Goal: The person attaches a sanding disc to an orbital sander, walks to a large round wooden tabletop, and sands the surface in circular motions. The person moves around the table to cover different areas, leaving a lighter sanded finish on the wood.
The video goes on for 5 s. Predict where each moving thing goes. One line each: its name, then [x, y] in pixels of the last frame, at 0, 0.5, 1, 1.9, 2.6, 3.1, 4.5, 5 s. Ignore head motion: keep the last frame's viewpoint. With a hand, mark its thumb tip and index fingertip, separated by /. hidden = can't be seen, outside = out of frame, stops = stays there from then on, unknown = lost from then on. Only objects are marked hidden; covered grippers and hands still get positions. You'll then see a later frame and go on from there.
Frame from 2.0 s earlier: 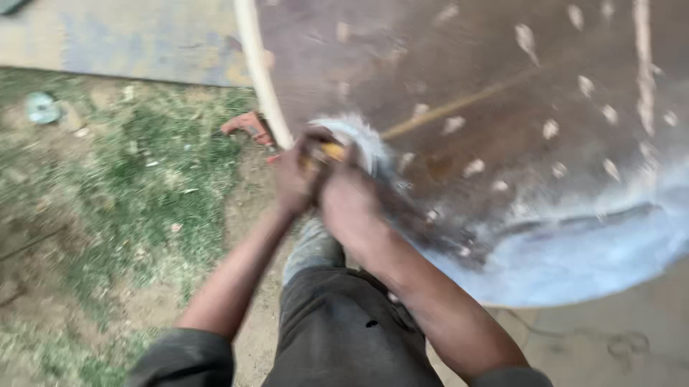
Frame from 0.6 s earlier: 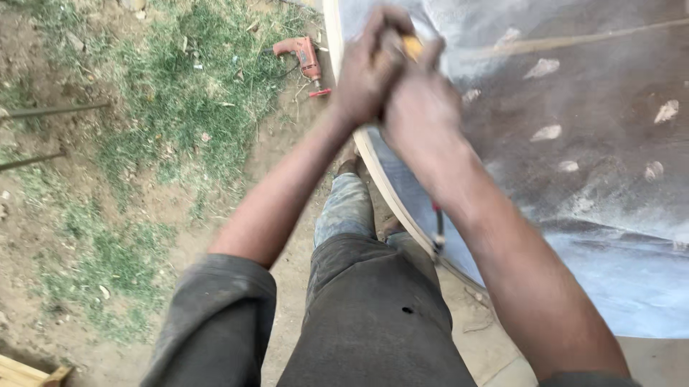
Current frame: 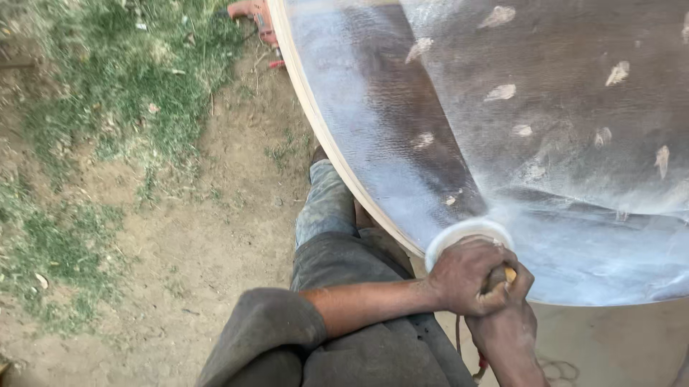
yellow orbital sander with white disc: [482, 263] [420, 144] outside [477, 326] [392, 352] [390, 343] [537, 281] [456, 211]
left hand: [503, 285]/[509, 262] [440, 147]/[445, 129] outside [456, 314]/[488, 297] [398, 232]/[424, 223] [379, 222]/[405, 214] [570, 320]/[580, 305] [470, 237]/[460, 225]
right hand: [467, 296]/[488, 261] [421, 201]/[434, 142] [378, 60]/[393, 3] [454, 334]/[509, 340] [375, 344]/[407, 372] [369, 336]/[409, 365] [511, 290]/[534, 272] [440, 228]/[466, 207]

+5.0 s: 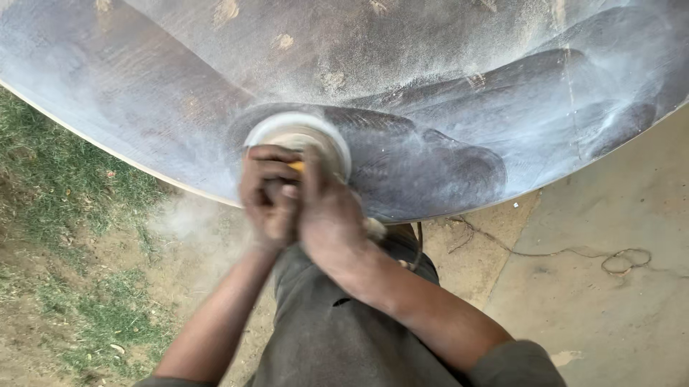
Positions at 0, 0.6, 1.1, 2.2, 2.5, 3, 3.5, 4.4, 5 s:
yellow orbital sander with white disc: [297, 161] [470, 172] [354, 163] [445, 165] [402, 147] [297, 144] [280, 136] [368, 153] [429, 201]
left hand: [303, 186]/[304, 175] [511, 205]/[518, 186] [371, 185]/[373, 170] [483, 194]/[488, 182] [420, 176]/[431, 166] [298, 172]/[310, 154] [284, 157]/[292, 144] [354, 164]/[364, 150] [458, 226]/[459, 215]
right hand: [304, 185]/[318, 150] [457, 203]/[485, 171] [357, 188]/[373, 157] [429, 190]/[460, 169] [387, 173]/[402, 149] [289, 177]/[320, 141] [268, 172]/[287, 151] [361, 191]/[377, 165] [413, 234]/[437, 206]

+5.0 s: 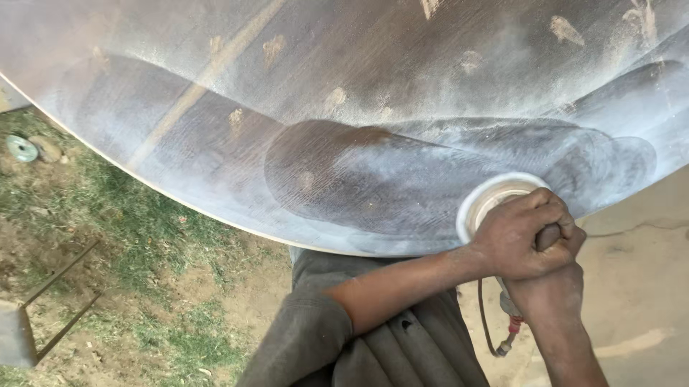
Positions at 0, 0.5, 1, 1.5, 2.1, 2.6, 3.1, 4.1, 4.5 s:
yellow orbital sander with white disc: [517, 220] [304, 134] [461, 233] [242, 150] [365, 219] [318, 192] [256, 174] [165, 168] [419, 227]
left hand: [559, 245]/[557, 234] [307, 164]/[306, 153] [483, 257]/[483, 241] [229, 176]/[229, 167] [371, 244]/[373, 231] [310, 210]/[314, 200] [239, 194]/[238, 184] [129, 186]/[135, 158] [435, 250]/[439, 227]
right hand: [501, 251]/[522, 221] [312, 186]/[322, 140] [454, 262]/[469, 235] [267, 204]/[276, 167] [366, 254]/[378, 218] [328, 222]/[333, 193] [276, 213]/[279, 183] [210, 207]/[205, 165] [427, 258]/[436, 223]

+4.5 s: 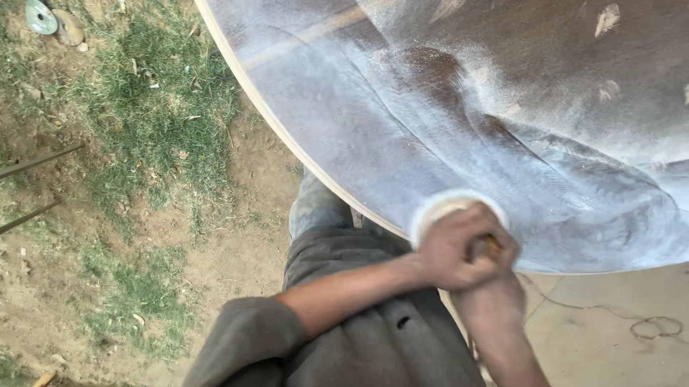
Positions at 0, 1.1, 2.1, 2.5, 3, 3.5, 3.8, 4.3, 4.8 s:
yellow orbital sander with white disc: [468, 236] [509, 218] [481, 161] [378, 94] [452, 175] [402, 114] [470, 175] [382, 14] [361, 114]
left hand: [494, 261]/[505, 241] [553, 242]/[553, 227] [510, 181]/[518, 160] [383, 105]/[391, 83] [479, 193]/[483, 175] [417, 119]/[425, 99] [518, 177]/[516, 172] outside [371, 105]/[372, 102]
right hand: [456, 269]/[475, 240] [488, 241]/[520, 217] [467, 192]/[486, 165] [386, 156]/[390, 146] [438, 215]/[465, 181] [400, 162]/[414, 133] [452, 206]/[483, 165] [390, 73]/[415, 4] [358, 158]/[378, 104]

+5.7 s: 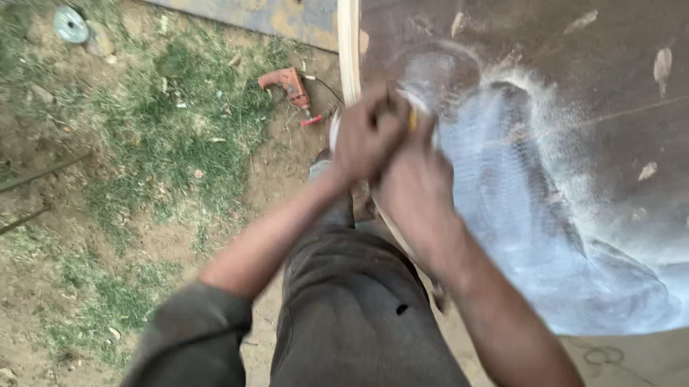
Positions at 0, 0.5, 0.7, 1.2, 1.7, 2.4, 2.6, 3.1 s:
yellow orbital sander with white disc: [390, 127] [413, 240] [392, 161] [414, 190] [376, 43] [418, 133] [409, 19] [443, 200]
left hand: [405, 113]/[403, 110] [428, 245]/[432, 238] [399, 152]/[401, 147] [438, 192]/[437, 184] outside [460, 115]/[453, 111] outside [489, 197]/[475, 190]
right hand: [390, 170]/[420, 118] [403, 263]/[417, 221] [385, 204]/[397, 158] [416, 230]/[433, 185] [388, 107]/[402, 68] [419, 176]/[436, 118] [407, 68]/[428, 18] [437, 222]/[460, 179]

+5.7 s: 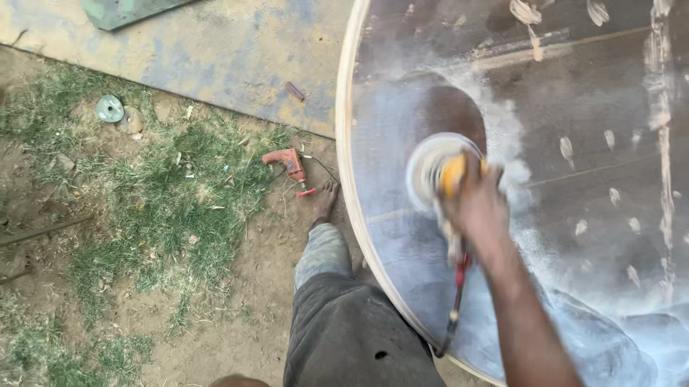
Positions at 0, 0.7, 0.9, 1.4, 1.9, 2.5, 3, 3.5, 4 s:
yellow orbital sander with white disc: [448, 174] [444, 138] [440, 253] [424, 148] [444, 193] [458, 276] [453, 225] [403, 151] [469, 218]
left hand: outside [302, 268]/[299, 259] [335, 239]/[336, 229] [353, 234]/[357, 223] [336, 222]/[338, 212] [323, 261]/[328, 248] [461, 294]/[456, 233] [421, 147]/[428, 141] [509, 236]/[516, 235]
right hand: [438, 188]/[471, 149] [431, 156]/[461, 115] [420, 268]/[454, 233] [408, 167]/[441, 122] [428, 207]/[461, 175] [438, 293]/[477, 259] [441, 243]/[461, 205] [400, 187]/[412, 163] [454, 232]/[475, 219]

